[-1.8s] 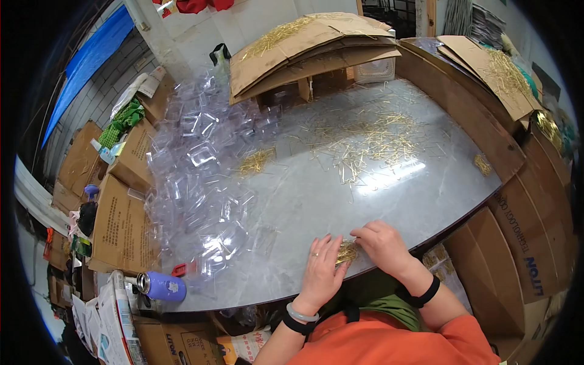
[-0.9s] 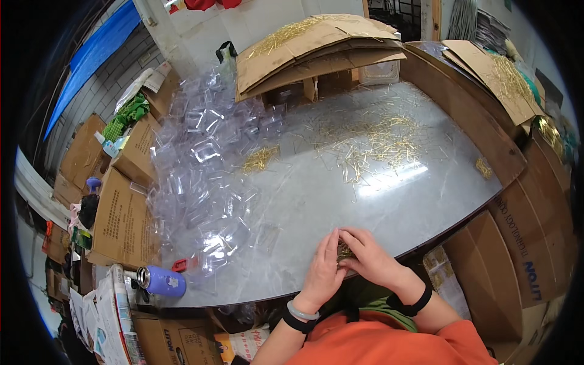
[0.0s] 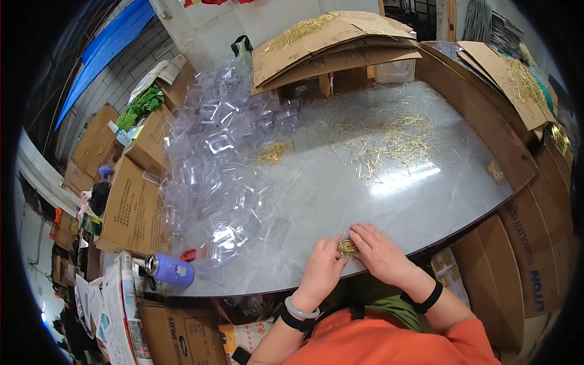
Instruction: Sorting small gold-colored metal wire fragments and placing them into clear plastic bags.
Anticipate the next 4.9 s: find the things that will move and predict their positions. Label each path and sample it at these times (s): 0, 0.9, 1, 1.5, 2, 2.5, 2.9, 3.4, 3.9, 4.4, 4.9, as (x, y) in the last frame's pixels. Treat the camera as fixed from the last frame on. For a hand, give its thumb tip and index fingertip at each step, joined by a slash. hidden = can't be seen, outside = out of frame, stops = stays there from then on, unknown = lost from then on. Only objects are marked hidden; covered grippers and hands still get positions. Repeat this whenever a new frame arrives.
small bunch of gold wire pieces: (347, 246) (343, 250) (343, 249) (344, 244) (352, 247) (355, 247) (352, 248) (335, 258) (328, 286) (341, 253) (349, 250)
small clear plastic clamshell box: (276, 231) (276, 231) (276, 231) (276, 231) (276, 231) (276, 231) (282, 234) (338, 297) (327, 295) (340, 256) (348, 247)
left hand: (345, 262)/(340, 236) (335, 256)/(332, 246) (334, 257)/(330, 249) (339, 253)/(335, 238) (348, 258)/(346, 235) (265, 246)/(270, 258) (274, 249)/(278, 256) (328, 300)/(333, 304) (325, 293)/(332, 293) (343, 271)/(329, 238) (349, 264)/(338, 240)
right hand: (356, 256)/(353, 234) (358, 257)/(350, 241) (358, 258)/(350, 241) (358, 256)/(352, 239) (354, 258)/(351, 231) (354, 261)/(355, 229) (360, 257)/(356, 235) (345, 266)/(338, 244) (342, 295)/(331, 280) (355, 255)/(347, 235) (365, 239)/(362, 231)

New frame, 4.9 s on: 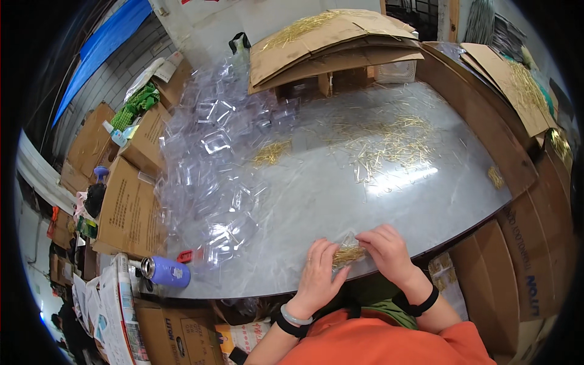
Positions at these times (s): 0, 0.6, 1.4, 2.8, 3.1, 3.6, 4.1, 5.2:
right hand: (363, 244)/(360, 236) (365, 262)/(363, 256) (361, 252)/(367, 244) (370, 251)/(373, 252) (366, 245)/(369, 241) (362, 250)/(359, 245) (359, 231)/(355, 228) (349, 250)/(346, 243)

